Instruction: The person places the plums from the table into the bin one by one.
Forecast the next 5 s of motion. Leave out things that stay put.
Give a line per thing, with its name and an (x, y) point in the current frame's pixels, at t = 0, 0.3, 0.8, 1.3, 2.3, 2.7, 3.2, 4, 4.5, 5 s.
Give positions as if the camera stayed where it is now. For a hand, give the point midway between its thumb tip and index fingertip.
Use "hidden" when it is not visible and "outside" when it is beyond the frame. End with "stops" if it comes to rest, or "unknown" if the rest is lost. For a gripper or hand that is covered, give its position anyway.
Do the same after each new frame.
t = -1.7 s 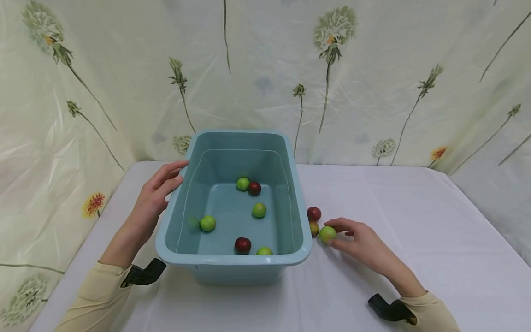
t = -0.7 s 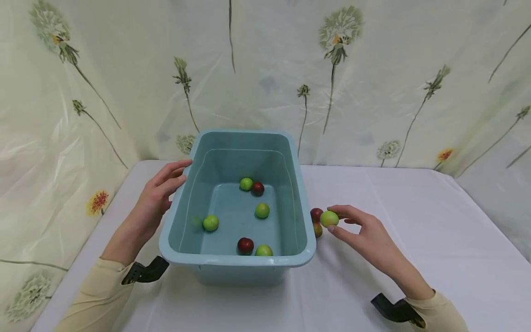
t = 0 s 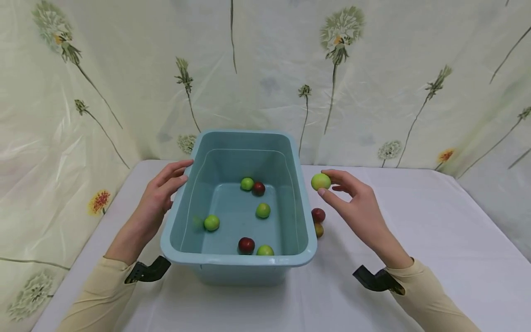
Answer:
green plum: (321, 183) (311, 170) (291, 162) (265, 166) (263, 237) stops
right hand: (329, 181) (320, 170) (299, 162) (273, 167) (264, 182) (269, 174) (287, 170) (323, 181) (328, 195) (332, 204)

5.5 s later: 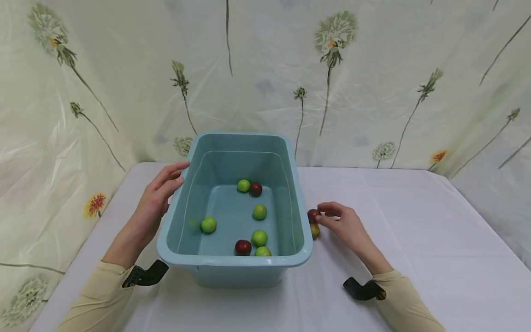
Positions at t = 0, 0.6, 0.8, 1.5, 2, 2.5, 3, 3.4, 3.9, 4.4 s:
dark red plum: (314, 216) (315, 217) (320, 213) (321, 194) (319, 177) (301, 165) (276, 163) (257, 163) (250, 178) (243, 215)
right hand: (326, 210) (325, 212) (329, 210) (331, 192) (329, 175) (313, 166) (289, 163) (269, 164) (260, 179) (262, 179)

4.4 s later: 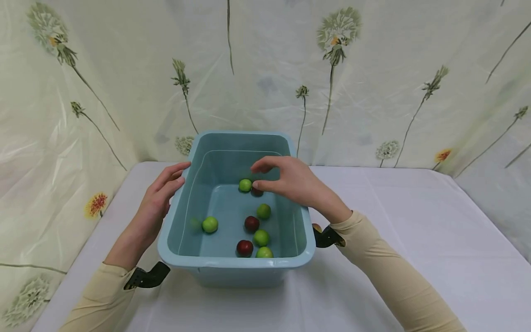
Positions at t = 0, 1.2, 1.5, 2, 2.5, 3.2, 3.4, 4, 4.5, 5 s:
red and yellow plum: (316, 229) (316, 229) (316, 229) (316, 229) (316, 229) (316, 229) (316, 229) (317, 226) (317, 220) (319, 213)
right hand: (264, 179) (289, 165) (304, 167) (317, 184) (323, 205) (321, 224) (321, 226) (324, 223) (324, 217) (326, 209)

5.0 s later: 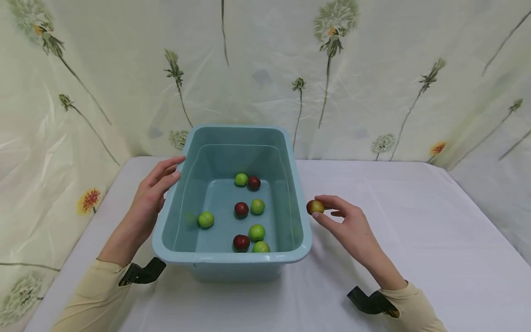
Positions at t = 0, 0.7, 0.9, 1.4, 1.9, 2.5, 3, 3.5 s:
red and yellow plum: (315, 208) (315, 187) (314, 179) (308, 159) (289, 153) (262, 155) (254, 175) (254, 177)
right hand: (322, 204) (323, 184) (322, 176) (316, 159) (299, 153) (271, 158) (262, 176) (261, 177)

